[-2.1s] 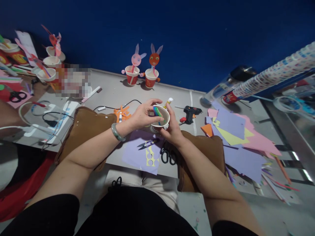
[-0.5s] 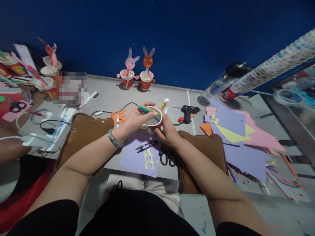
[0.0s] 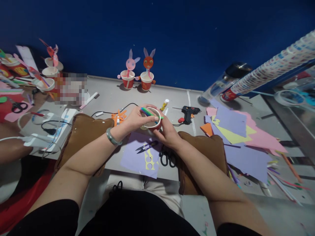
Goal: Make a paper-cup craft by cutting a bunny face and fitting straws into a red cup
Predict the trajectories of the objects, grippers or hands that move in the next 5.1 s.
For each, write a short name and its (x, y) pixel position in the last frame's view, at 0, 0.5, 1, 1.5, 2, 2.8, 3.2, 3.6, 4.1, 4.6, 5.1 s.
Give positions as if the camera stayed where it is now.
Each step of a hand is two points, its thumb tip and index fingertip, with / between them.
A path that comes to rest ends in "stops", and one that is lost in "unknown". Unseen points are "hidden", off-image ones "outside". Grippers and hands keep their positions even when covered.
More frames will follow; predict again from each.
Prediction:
red paper cup with coloured straws: (152, 119) (150, 119) (151, 122) (158, 118) (157, 115) (155, 115) (157, 116) (159, 113) (157, 112) (156, 115) (153, 114)
left hand: (159, 118)/(157, 115) (159, 116)/(155, 118) (160, 120)/(155, 121) (153, 107)/(155, 104) (152, 103)/(151, 108) (152, 105)/(153, 105) (152, 108)/(152, 103) (156, 115)/(154, 107) (155, 109)/(157, 105) (154, 108)/(152, 109) (150, 116)/(153, 108)
right hand: (151, 129)/(154, 108) (158, 121)/(156, 117) (162, 120)/(160, 122) (170, 113)/(169, 117) (167, 114)/(167, 117) (163, 116)/(164, 119) (163, 115)/(166, 117) (166, 113)/(168, 116) (165, 117)/(165, 118) (164, 120)/(163, 121) (161, 120)/(160, 121)

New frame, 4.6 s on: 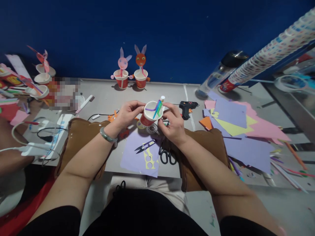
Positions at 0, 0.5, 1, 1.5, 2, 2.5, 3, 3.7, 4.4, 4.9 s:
red paper cup with coloured straws: (152, 113) (149, 113) (150, 114) (154, 118) (157, 121) (159, 120) (160, 120) (157, 117) (153, 115) (150, 114)
left hand: (149, 107)/(148, 108) (146, 115)/(149, 106) (144, 114)/(147, 113) (148, 117)/(152, 114) (153, 121)/(157, 117) (156, 119)/(153, 111) (153, 114)/(154, 114) (149, 108)/(147, 112) unknown
right hand: (160, 118)/(159, 119) (158, 118)/(157, 119) (158, 119)/(161, 121) (153, 124)/(157, 112) (155, 120)/(154, 118) (157, 117)/(158, 119) (157, 116)/(159, 117) (150, 127)/(157, 113) (167, 110)/(169, 102) (157, 118)/(160, 117)

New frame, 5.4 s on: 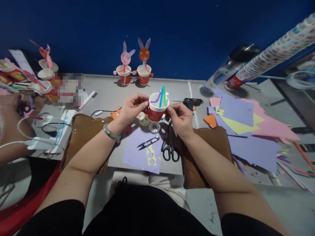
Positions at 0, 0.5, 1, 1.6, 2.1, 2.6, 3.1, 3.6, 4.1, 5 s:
red paper cup with coloured straws: (157, 108) (158, 103) (157, 105) (156, 111) (158, 110) (157, 112) (160, 110) (157, 115) (156, 119) (151, 107)
left hand: (152, 102)/(149, 101) (149, 96)/(142, 106) (151, 103)/(147, 102) (150, 111)/(146, 110) (151, 110)/(150, 108) (152, 107)/(147, 111) (155, 112)/(152, 110) (156, 115)/(151, 115) (155, 110)/(151, 113) (159, 120)/(154, 102)
right hand: (167, 107)/(168, 111) (164, 110)/(164, 115) (164, 110)/(164, 112) (164, 109)/(168, 113) (162, 112)/(167, 112) (159, 113)/(166, 112) (163, 109)/(169, 109) (162, 111)/(167, 112) (162, 112)/(167, 113) (161, 114)/(164, 110)

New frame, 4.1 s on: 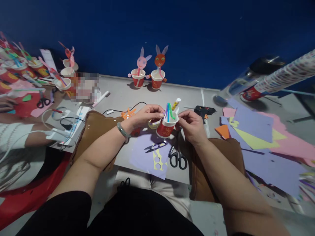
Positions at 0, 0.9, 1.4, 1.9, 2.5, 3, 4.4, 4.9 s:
red paper cup with coloured straws: (167, 123) (164, 111) (163, 109) (159, 106) (128, 74) (145, 99) (169, 126) (166, 126)
brown cushion: (95, 138) (95, 138) (95, 138) (95, 138) (99, 146) (100, 146) (105, 143) (105, 143)
left hand: (168, 114)/(163, 117) (171, 125)/(166, 106) (170, 122)/(167, 97) (172, 118)/(165, 99) (144, 86)/(140, 63) (157, 106)/(154, 95) (171, 142)/(171, 115) (170, 140)/(170, 116)

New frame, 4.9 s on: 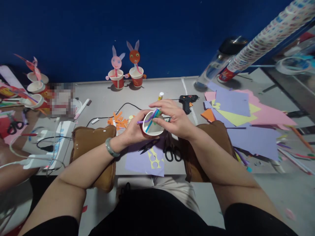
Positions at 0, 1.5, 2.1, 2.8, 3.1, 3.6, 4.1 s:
left hand: (160, 137)/(154, 113) (157, 138)/(152, 116) (151, 140)/(148, 113) (146, 111)/(148, 118) (146, 114)/(148, 118) (145, 111)/(146, 116) (146, 113)/(146, 119)

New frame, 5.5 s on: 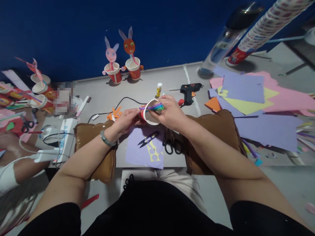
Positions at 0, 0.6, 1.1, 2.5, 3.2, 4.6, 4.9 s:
red paper cup with coloured straws: (152, 113) (153, 113) (153, 113) (151, 111) (150, 112) (150, 109) (121, 95)
left hand: (145, 108)/(145, 114) (145, 109)/(146, 115) (144, 110)/(146, 116) (143, 111)/(147, 114) (141, 108)/(143, 112) (147, 129)/(141, 101) (122, 104)/(119, 91)

